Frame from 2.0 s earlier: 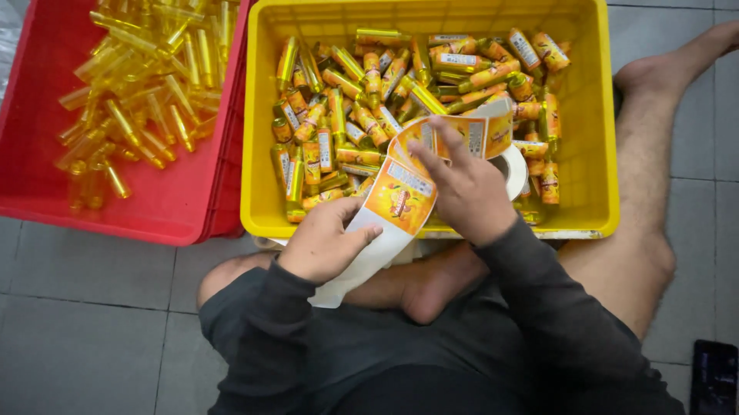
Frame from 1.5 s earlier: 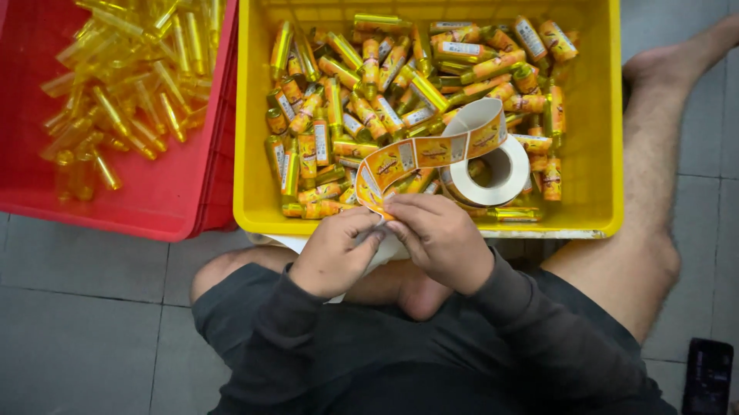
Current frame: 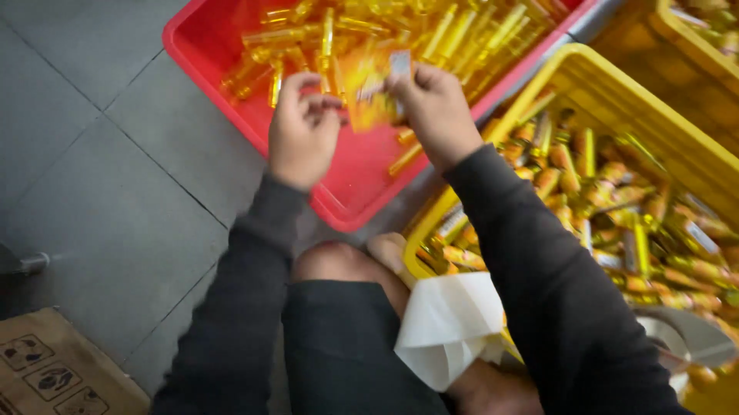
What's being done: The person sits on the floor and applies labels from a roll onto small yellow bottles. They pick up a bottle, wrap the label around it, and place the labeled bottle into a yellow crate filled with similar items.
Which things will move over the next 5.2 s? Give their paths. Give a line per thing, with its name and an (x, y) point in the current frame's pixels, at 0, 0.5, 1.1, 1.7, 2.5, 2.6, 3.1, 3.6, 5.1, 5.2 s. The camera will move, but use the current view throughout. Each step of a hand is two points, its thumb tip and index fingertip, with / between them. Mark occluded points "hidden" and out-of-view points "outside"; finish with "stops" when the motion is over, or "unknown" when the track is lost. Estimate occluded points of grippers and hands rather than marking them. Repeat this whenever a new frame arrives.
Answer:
orange Passion label: (375, 88) (375, 44) (644, 301) (645, 360) (618, 348) (618, 348) (621, 352) (620, 350) (614, 344) (620, 343)
small yellow bottle: hidden hidden (526, 213) (595, 308) (603, 316) (601, 315) (604, 320) (604, 321) (593, 322) (604, 325)
left hand: (330, 120)/(319, 83) (333, 47)/(319, 45) (510, 232)/(503, 177) (592, 314)/(587, 283) (599, 324)/(604, 290) (598, 321)/(603, 290) (598, 321)/(604, 291) (597, 322)/(603, 293) (606, 324)/(612, 318) (619, 358)/(617, 327)
right hand: (396, 81)/(385, 88) (397, 40)/(387, 44) (672, 306)/(665, 286) (655, 366)/(653, 348) (623, 354)/(629, 340) (622, 354)/(628, 340) (622, 354)/(628, 340) (621, 354)/(627, 339) (643, 347)/(633, 349) (650, 348)/(639, 349)

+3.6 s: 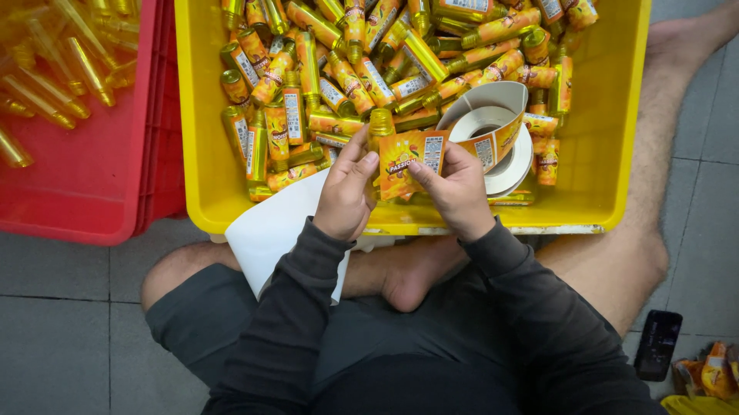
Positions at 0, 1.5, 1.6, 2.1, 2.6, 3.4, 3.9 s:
orange Passion label: (411, 164) (397, 164) (400, 160) (397, 162) (397, 160) (395, 157) (389, 164)
small yellow bottle: (382, 148) (369, 155) (378, 152) stops
left hand: (369, 153)/(373, 121) (372, 151)/(390, 140) (399, 174)/(394, 146) (396, 185)/(394, 150) (395, 193)/(391, 142) (390, 163)/(387, 135) (388, 175)/(387, 148)
right hand: (413, 167)/(418, 150) (420, 150)/(416, 157) (424, 146)/(419, 154) (423, 153)/(419, 159) (424, 151)/(420, 156) (420, 149)/(415, 156) (409, 160)/(406, 169)

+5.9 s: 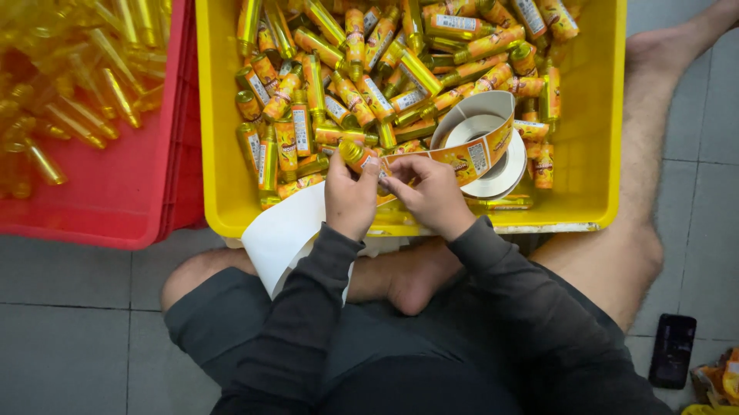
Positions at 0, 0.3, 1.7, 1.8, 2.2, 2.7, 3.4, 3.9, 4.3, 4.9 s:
roll of orange labels with backing strip: (482, 146) (482, 146) (502, 155) (503, 163) (501, 154) (494, 149) (491, 145) (492, 158) (511, 169) (511, 169)
orange Passion label: (374, 168) (372, 160) (446, 82) stops
small yellow bottle: (368, 165) (367, 158) (442, 79) stops
orange Passion label: hidden hidden (411, 179) (422, 193) (436, 170) (375, 156) (424, 186) (408, 190) (174, 189) (75, 52)
left hand: (375, 161)/(362, 143) (374, 157)/(366, 141) (380, 199)/(376, 189) (391, 218)/(395, 204) (416, 234)/(412, 196) (411, 231)/(411, 197) (396, 231)/(388, 181) (385, 273)/(348, 182) (187, 216)/(113, 174) (129, 99)/(109, 90)
right hand: (386, 183)/(390, 171) (386, 178)/(394, 164) (414, 200)/(427, 178) (404, 218)/(426, 180) (410, 218)/(422, 189) (415, 211)/(411, 206) (440, 176)/(434, 178) (415, 175)/(410, 187) (221, 189)/(225, 126) (108, 60)/(109, 64)

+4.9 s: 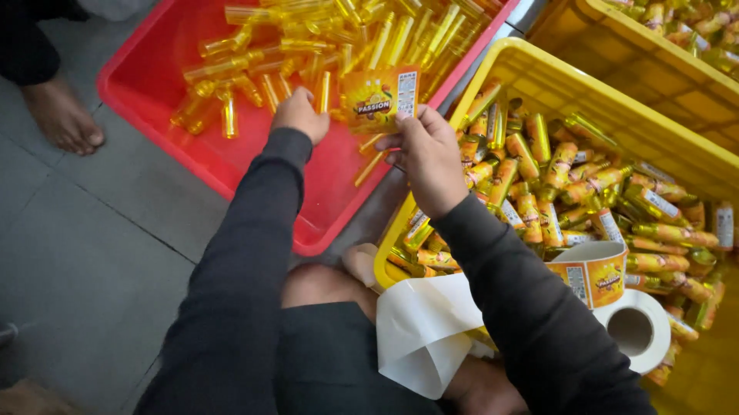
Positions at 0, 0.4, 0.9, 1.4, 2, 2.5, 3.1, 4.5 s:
orange Passion label: (380, 99) (464, 158) (631, 307) (622, 333) (587, 327) (581, 326) (585, 337) (592, 327)
small yellow bottle: (322, 92) (308, 70) (550, 281) (554, 297) (562, 292) (552, 296) (565, 304) (568, 301)
left hand: (323, 117)/(310, 102) (305, 88)/(289, 78) (541, 285)/(519, 238) (565, 291)/(554, 260) (558, 313)/(558, 261) (551, 302)/(555, 266) (568, 305)/(567, 266) (580, 316)/(569, 269)
right hand: (402, 117)/(394, 117) (489, 176)/(479, 174) (643, 320)/(635, 302) (630, 340)/(628, 331) (594, 341)/(595, 329) (597, 336)/(590, 323) (593, 343)/(588, 327) (600, 331)/(593, 323)

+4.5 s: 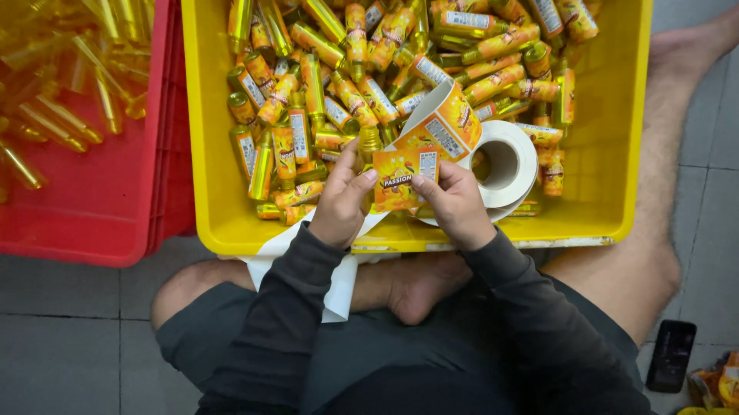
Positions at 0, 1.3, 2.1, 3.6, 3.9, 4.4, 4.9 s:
orange Passion label: (405, 179) (414, 175) (398, 178) (398, 174) (393, 180) (394, 177) (389, 174)
left hand: (377, 175)/(367, 132) (360, 159)/(357, 123) (362, 168)/(362, 128) (396, 193)/(380, 137) (373, 162)/(384, 153) (372, 163)/(377, 140) (388, 182)/(378, 149)
right hand: (416, 179)/(413, 175) (421, 178)/(423, 174) (403, 180)/(408, 179) (408, 171)/(409, 181) (401, 180)/(406, 191) (404, 174)/(407, 185) (401, 174)/(405, 187)

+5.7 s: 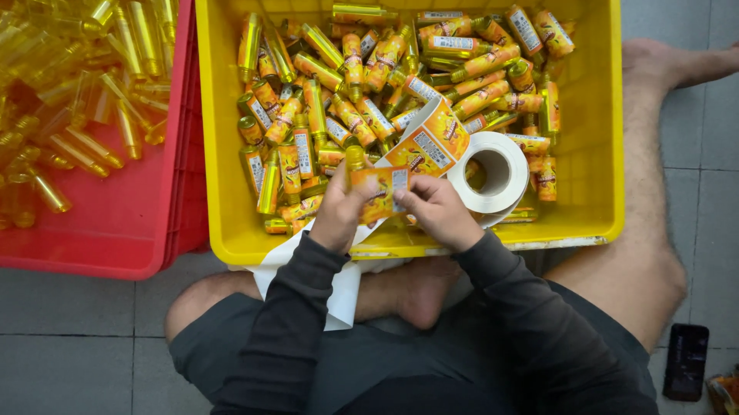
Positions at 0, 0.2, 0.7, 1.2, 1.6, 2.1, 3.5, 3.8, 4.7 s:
left hand: (375, 180)/(372, 170) (374, 180)/(373, 172) (368, 163)/(357, 147) (374, 187)/(359, 149) (380, 186)/(357, 152) (381, 205)/(373, 158) (377, 206)/(387, 173) (378, 202)/(377, 161) (376, 192)/(376, 161)

